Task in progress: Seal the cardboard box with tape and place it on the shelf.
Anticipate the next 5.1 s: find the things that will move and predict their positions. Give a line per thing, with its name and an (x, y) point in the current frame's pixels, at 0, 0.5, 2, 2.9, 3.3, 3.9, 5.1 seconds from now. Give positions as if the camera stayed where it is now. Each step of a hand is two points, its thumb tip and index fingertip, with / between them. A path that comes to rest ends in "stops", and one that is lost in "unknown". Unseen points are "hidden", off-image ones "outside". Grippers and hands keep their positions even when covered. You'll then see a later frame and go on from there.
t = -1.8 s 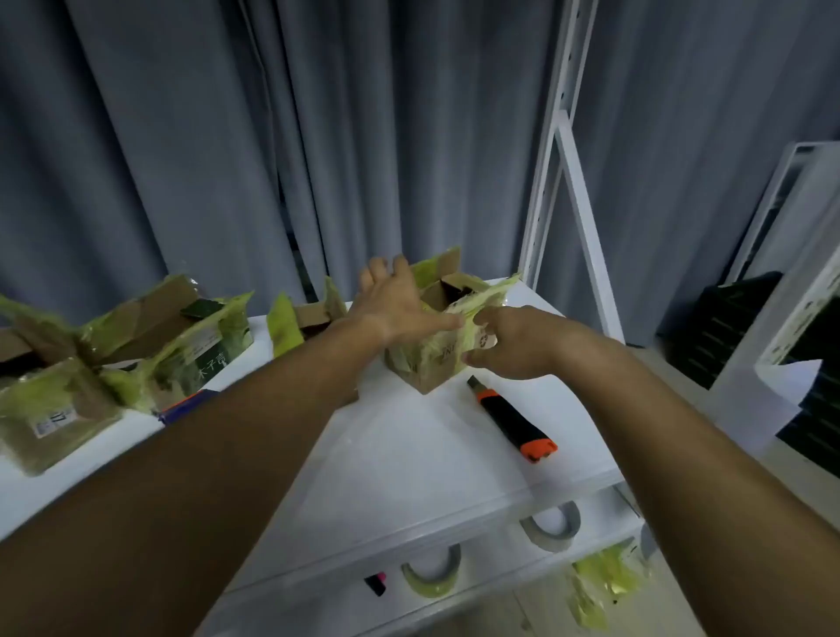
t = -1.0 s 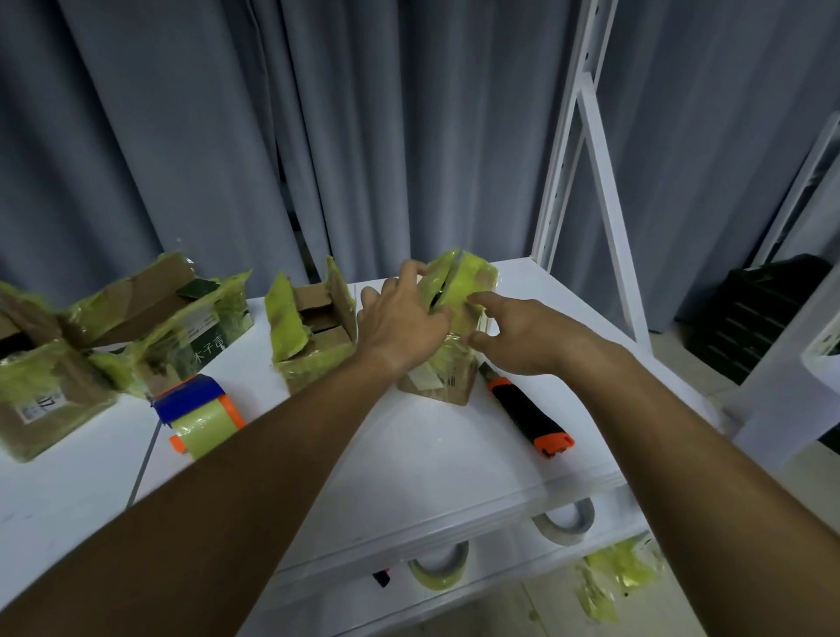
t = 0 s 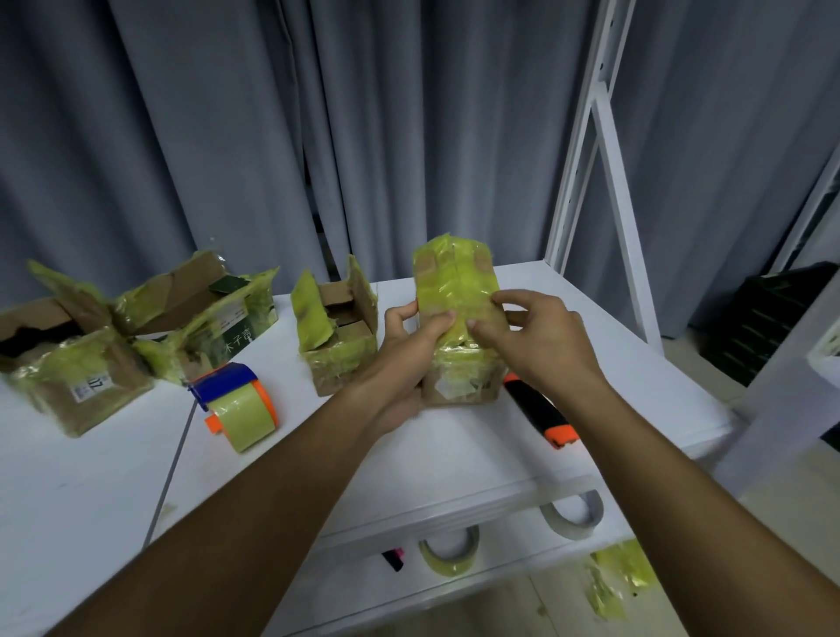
cardboard box with yellow tape and black print: (458, 322) (427, 307) (41, 500) (73, 506) (138, 491) (184, 486) (204, 489)
blue and orange tape dispenser: (236, 406) (236, 406) (215, 412) (199, 355) (187, 316) (179, 329) (188, 376)
left hand: (454, 313)/(432, 309) (434, 312)/(422, 312) (29, 517)/(49, 519) (45, 516)/(82, 538) (115, 490)/(122, 504) (185, 466)/(179, 438) (210, 511)/(183, 445)
right hand: (467, 318)/(491, 296) (443, 301)/(472, 272) (188, 389)/(232, 386) (202, 329)/(206, 327) (189, 272)/(196, 263) (176, 282)/(190, 285) (194, 324)/(193, 332)

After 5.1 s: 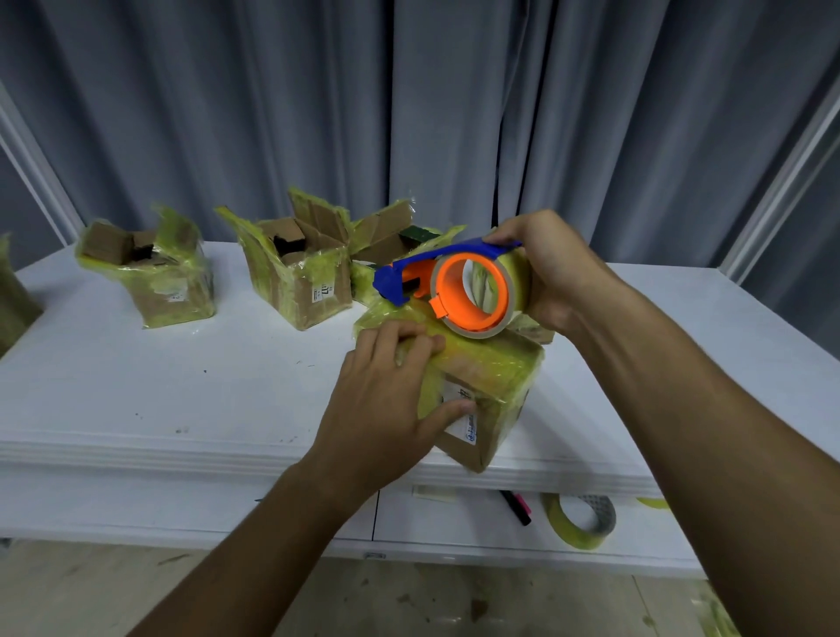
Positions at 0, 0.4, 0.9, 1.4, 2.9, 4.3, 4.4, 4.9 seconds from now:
cardboard box with yellow tape and black print: (459, 381) (450, 380) (450, 382) (449, 383) (458, 377) (468, 376) (468, 375) (477, 378)
blue and orange tape dispenser: (462, 286) (463, 290) (463, 293) (462, 294) (528, 289) (620, 344) stops
left hand: (473, 397)/(439, 344) (445, 377)/(398, 320) (438, 377)/(379, 281) (435, 371)/(394, 292) (442, 368)/(407, 300) (448, 369)/(449, 314) (452, 370)/(450, 316) (495, 380)/(493, 324)
right hand: (483, 242)/(473, 251) (486, 255)/(476, 259) (486, 252)/(481, 258) (470, 234)/(470, 256) (527, 232)/(530, 240) (608, 291)/(604, 304) stops

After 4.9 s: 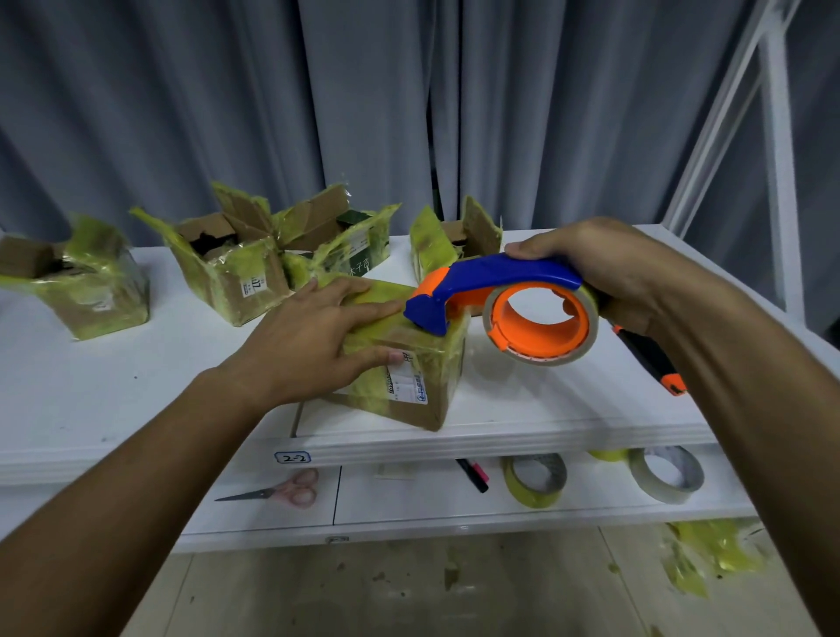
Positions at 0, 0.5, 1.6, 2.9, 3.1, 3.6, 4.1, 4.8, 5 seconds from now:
cardboard box with yellow tape and black print: (387, 352) (385, 353) (389, 352) (386, 353) (387, 356) (388, 355) (388, 353) (410, 340) (405, 334)
blue and orange tape dispenser: (518, 303) (551, 312) (600, 327) (561, 313) (561, 313) (564, 360) (562, 333) (602, 294) (571, 286)
left hand: (399, 352)/(405, 297) (404, 354)/(414, 293) (449, 363)/(459, 303) (444, 358)/(462, 307) (445, 357)/(463, 308) (457, 353)/(462, 310) (474, 325)/(451, 322) (434, 340)/(440, 322) (403, 334)/(422, 322)
right hand: (500, 250)/(508, 265) (534, 254)/(541, 271) (591, 272)/(589, 289) (510, 257)/(536, 263) (508, 257)/(537, 263) (527, 310)/(543, 313) (542, 279)/(547, 289) (586, 226)/(590, 242) (570, 220)/(566, 232)

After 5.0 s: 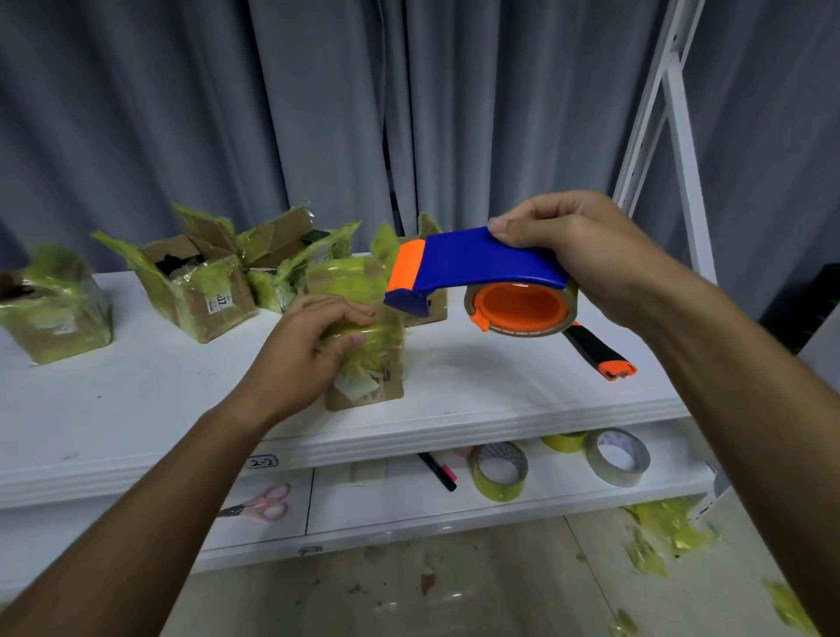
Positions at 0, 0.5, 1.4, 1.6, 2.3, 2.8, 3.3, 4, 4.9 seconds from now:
cardboard box with yellow tape and black print: (358, 331) (317, 343) (317, 343) (317, 343) (317, 343) (317, 343) (317, 343) (317, 343) (332, 319)
blue and orange tape dispenser: (493, 278) (416, 286) (389, 289) (389, 290) (385, 294) (384, 295) (445, 296) (458, 310) (459, 311)
left hand: (360, 335)/(376, 322) (309, 297)/(339, 293) (282, 280)/(322, 284) (294, 299)/(329, 286) (272, 290)/(309, 307) (289, 312)/(304, 314) (260, 313)/(274, 320) (298, 327)/(310, 314) (362, 343)/(366, 309)
right hand: (486, 223)/(486, 234) (414, 239)/(408, 244) (390, 236)/(384, 245) (392, 236)/(385, 247) (391, 243)/(381, 251) (391, 253)/(384, 255) (445, 253)/(440, 261) (451, 266)/(443, 276) (455, 270)/(450, 277)

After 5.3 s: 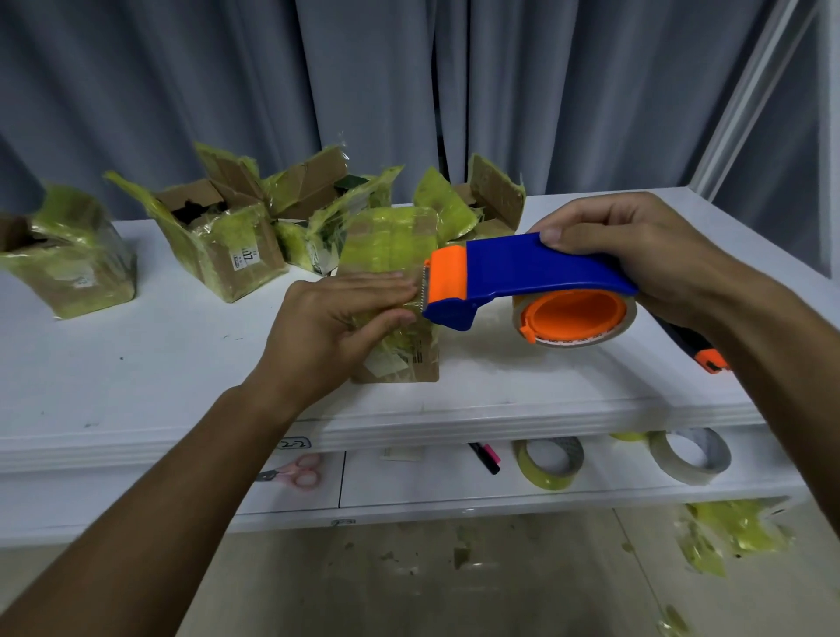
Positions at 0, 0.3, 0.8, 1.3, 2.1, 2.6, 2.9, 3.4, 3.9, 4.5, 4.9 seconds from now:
cardboard box with yellow tape and black print: (391, 294) (395, 293) (392, 295) (392, 300) (391, 303) (396, 304) (399, 298) (384, 314) (364, 324) (356, 319) (357, 329)
blue and orange tape dispenser: (538, 286) (602, 279) (542, 290) (529, 297) (515, 308) (511, 300) (524, 286) (553, 278) (501, 269) (557, 255) (573, 257)
left hand: (405, 316)/(408, 284) (413, 308)/(408, 295) (423, 305)/(413, 298) (416, 304)/(414, 305) (410, 305)/(407, 305) (411, 305)/(402, 298) (432, 296)/(407, 277) (371, 336)/(378, 284) (305, 325)/(335, 286) (331, 273)/(340, 257) (456, 280)/(457, 257)
right hand: (550, 237)/(526, 239) (597, 231)/(590, 241) (477, 241)/(498, 237) (475, 238)/(495, 225) (470, 252)/(492, 234) (512, 265)/(517, 256) (521, 240)/(534, 246) (548, 212)/(559, 227) (509, 241)/(515, 233) (570, 183)/(572, 199) (592, 183)/(600, 194)

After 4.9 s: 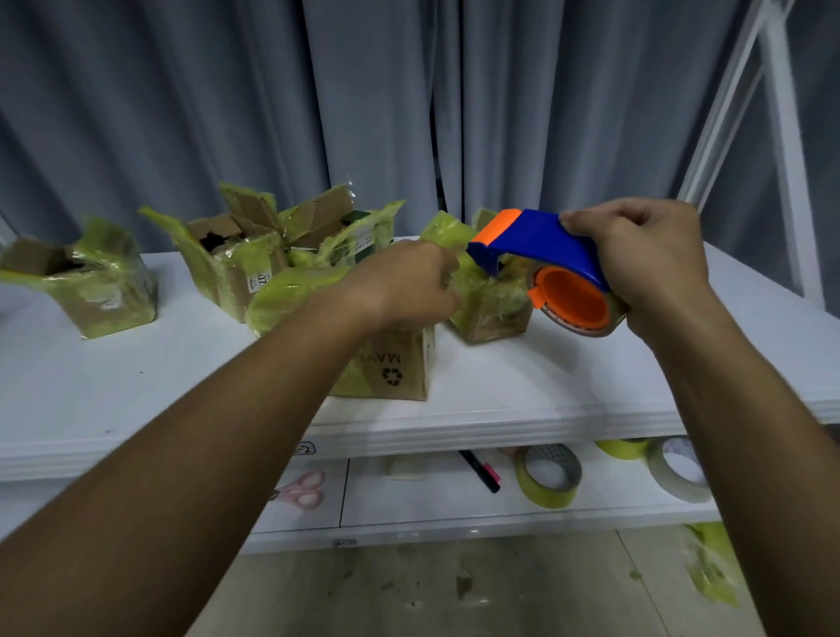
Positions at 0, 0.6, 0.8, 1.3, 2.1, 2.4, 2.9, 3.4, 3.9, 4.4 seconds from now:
cardboard box with yellow tape and black print: (357, 339) (357, 339) (357, 339) (357, 339) (411, 315) (393, 335) stops
blue and orange tape dispenser: (551, 267) (581, 269) (583, 278) (632, 261) (550, 264) (524, 269) (479, 273) (473, 271) (472, 272) (467, 279)
small open cardboard box with yellow tape: (486, 286) (516, 284) (518, 284) (493, 275) (493, 275) (493, 275) hidden hidden hidden hidden
left hand: (451, 292)/(452, 273) (504, 291)/(495, 253) (520, 293)/(510, 277) (499, 274)/(461, 240) (390, 315)/(407, 285) (362, 289)/(394, 260) (377, 296)/(397, 286) (362, 296)/(386, 283) (362, 293)/(391, 278) (335, 298)/(362, 294)
right hand: (563, 203)/(570, 213) (595, 210)/(604, 216) (595, 218)/(605, 227) (647, 198)/(658, 208) (552, 194)/(553, 205) (529, 200)/(524, 207) (481, 210)/(476, 213) (484, 209)/(472, 203) (481, 215)/(471, 208) (465, 226)/(464, 221)

